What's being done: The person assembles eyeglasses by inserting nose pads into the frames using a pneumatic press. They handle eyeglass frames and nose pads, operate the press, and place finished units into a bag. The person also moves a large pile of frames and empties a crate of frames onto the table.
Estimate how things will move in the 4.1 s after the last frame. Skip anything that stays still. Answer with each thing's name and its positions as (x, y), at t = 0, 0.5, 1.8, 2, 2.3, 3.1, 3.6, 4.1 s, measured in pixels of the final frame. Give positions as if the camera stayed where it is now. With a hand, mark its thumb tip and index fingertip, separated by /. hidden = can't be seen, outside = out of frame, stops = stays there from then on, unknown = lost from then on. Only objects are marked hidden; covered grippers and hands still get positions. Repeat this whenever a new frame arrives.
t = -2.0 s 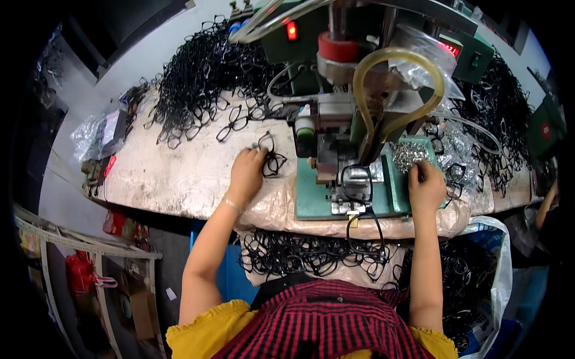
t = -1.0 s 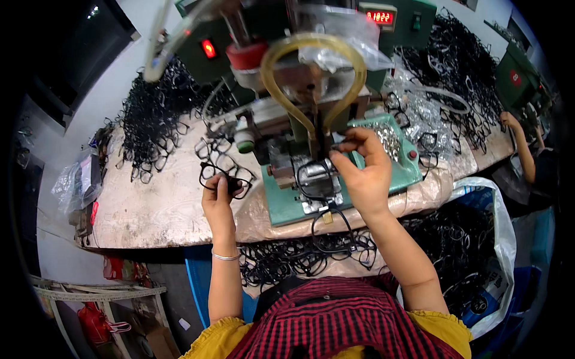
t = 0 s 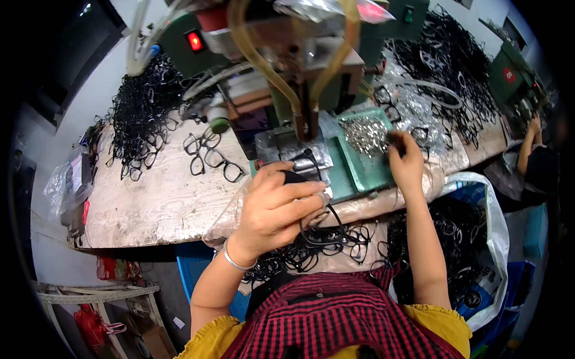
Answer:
black eyeglass frame: (223, 165) (223, 165) (210, 171) (187, 158) (302, 201) (317, 201) stops
left hand: (317, 210)/(321, 200) (235, 188)/(226, 170) (207, 173)/(209, 166) (187, 166)/(190, 145) (292, 210)/(300, 206) (285, 221)/(286, 211) (198, 158)/(198, 144) (209, 150)/(209, 148)
right hand: (392, 149)/(393, 135) (382, 165)/(384, 161) (322, 148)/(330, 125) (311, 150)/(318, 125) (347, 154)/(345, 132) (375, 166)/(379, 163) (370, 155)/(370, 148) (370, 172)/(370, 165)

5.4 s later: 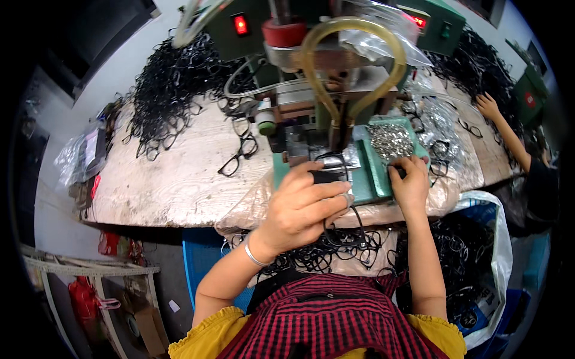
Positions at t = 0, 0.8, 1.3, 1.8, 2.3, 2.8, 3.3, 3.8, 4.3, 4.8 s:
black eyeglass frame: (238, 157) (236, 160) (239, 145) (221, 118) (335, 200) (337, 202) (337, 202) (337, 202) (337, 202) hidden
black eyeglass frame: (243, 135) (243, 135) (243, 135) (243, 135) (243, 135) (244, 146) (164, 131) (216, 158) (228, 99) (337, 197)
black eyeglass frame: hidden hidden hidden hidden hidden (147, 151) (154, 137) (214, 151) (216, 152) (218, 153)
left hand: (341, 210)/(346, 199) (239, 165)/(236, 161) (239, 146)/(242, 142) (235, 137)/(231, 125) (336, 210)/(340, 201) (237, 130)/(231, 127) (166, 127)/(165, 127) (220, 154)/(219, 152) (242, 124)/(236, 102) (333, 210)/(341, 203)
right hand: (393, 170)/(396, 166) (398, 154)/(399, 149) (365, 150)/(369, 134) (341, 149)/(351, 123) (399, 168)/(403, 161) (391, 155)/(393, 151) (406, 170)/(407, 163) (360, 148)/(363, 138) (340, 150)/(351, 120) (415, 154)/(417, 139)

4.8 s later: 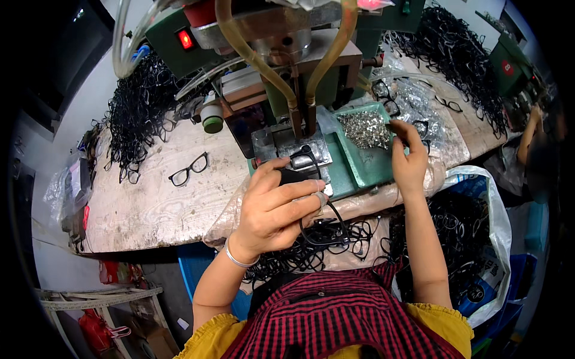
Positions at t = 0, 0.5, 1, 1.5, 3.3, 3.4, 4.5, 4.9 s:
black eyeglass frame: (189, 169) (189, 169) (188, 163) (207, 167) (316, 199) (316, 199) (316, 199) hidden
bunch of black eyeglass frames: (310, 252) (310, 252) (310, 252) (310, 252) (317, 254) (321, 254) (426, 233) (426, 233)
left hand: (313, 210)/(318, 203) (273, 210)/(267, 191) (184, 164)/(189, 163) (205, 169)/(210, 164) (312, 272)/(283, 237) (316, 274)/(288, 238) (284, 271)/(291, 265) (227, 106)/(229, 103)
right hand: (395, 140)/(395, 125) (375, 159)/(377, 156) (382, 147)/(382, 142) (384, 164)/(381, 156) (388, 141)/(386, 136) (389, 139)/(387, 134) (319, 140)/(331, 107) (315, 142)/(328, 101)

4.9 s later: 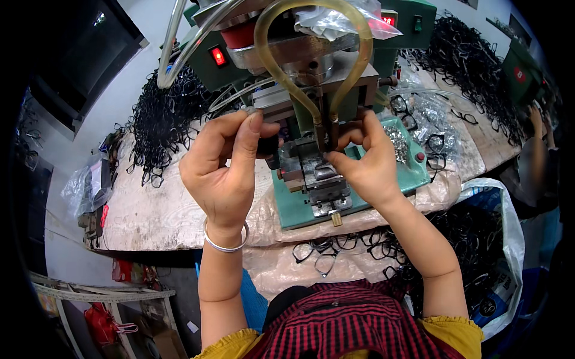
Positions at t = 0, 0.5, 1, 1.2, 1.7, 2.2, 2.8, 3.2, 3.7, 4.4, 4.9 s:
bunch of black eyeglass frames: (436, 242) (436, 242) (436, 242) (436, 242) (436, 242) (436, 242) (436, 242) (436, 242) (445, 276) (458, 263) (484, 266)
small bunch of eyeglass frames: (332, 248) (332, 248) (332, 248) (332, 248) (332, 248) (332, 248) (332, 248) (370, 247) (418, 272) stops
large white woven sack: (472, 253) (472, 253) (472, 253) (472, 253) (472, 253) (472, 253) (472, 253) (472, 253) (472, 253) (472, 253) (476, 269)
left hand: (255, 121)/(256, 118) (239, 133)/(249, 125) (233, 121)/(191, 109) (219, 164)/(195, 153) (237, 130)/(230, 125) (242, 122)/(239, 112) (210, 220)/(214, 211) (303, 256)/(305, 249) (397, 310)/(414, 287) (383, 323)/(390, 323) (485, 215)/(498, 194)
right hand: (334, 155)/(346, 116) (328, 158)/(337, 123) (327, 157)/(338, 121) (328, 161)/(338, 133) (328, 160)/(345, 129) (335, 153)/(347, 130) (310, 249)/(297, 239) (365, 249)/(370, 235) (481, 296)/(493, 276) (491, 245)/(503, 229) (453, 258)/(469, 239)

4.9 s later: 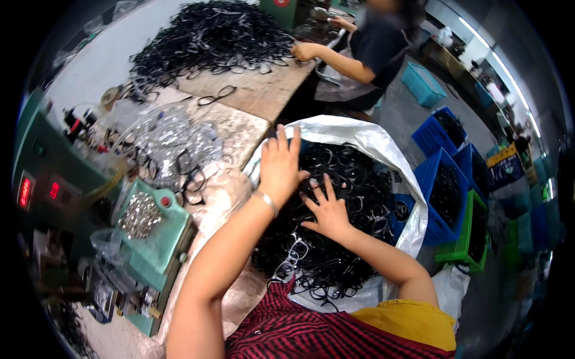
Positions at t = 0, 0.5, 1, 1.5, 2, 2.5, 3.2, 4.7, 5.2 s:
bunch of black eyeglass frames: (328, 224) (299, 225) stops
large white woven sack: (341, 211) (342, 210) (327, 201) stops
clear bag of small metal parts: hidden hidden (172, 156) (167, 147) (167, 146) (168, 145) (161, 322) outside outside
clear looped air hose: (153, 115) (153, 115) (153, 115) (124, 76) (128, 80) (131, 101) (132, 129) stops
left hand: (296, 167)/(291, 137) (287, 142)/(284, 134) (170, 148)/(166, 142) (112, 75)/(132, 77) (118, 75)/(137, 79) (138, 90)/(158, 101) (162, 305)/(144, 289) outside/(215, 354) outside/(211, 354)
right hand: (309, 223)/(307, 194) (395, 191)/(392, 176) (238, 182)/(243, 170) (174, 150)/(178, 147) (175, 132)/(176, 123) (175, 135)/(182, 127) (146, 293)/(165, 292) outside (252, 358)/(244, 356)

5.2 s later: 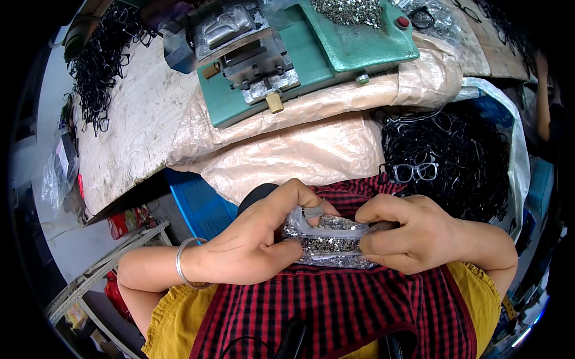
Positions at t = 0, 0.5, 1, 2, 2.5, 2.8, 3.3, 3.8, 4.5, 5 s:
clear bag of small metal parts: (331, 242) (381, 99) (386, 22) (390, 9) outside outside outside outside outside outside
left hand: (292, 242)/(320, 213) (355, 91)/(351, 66) (377, 14)/(387, 16) (379, 0)/(394, 10) outside/(389, 7) (352, 4)/(383, 22) outside outside outside outside
right hand: (370, 254)/(368, 247) (400, 95)/(402, 82) outside outside outside outside outside outside outside outside

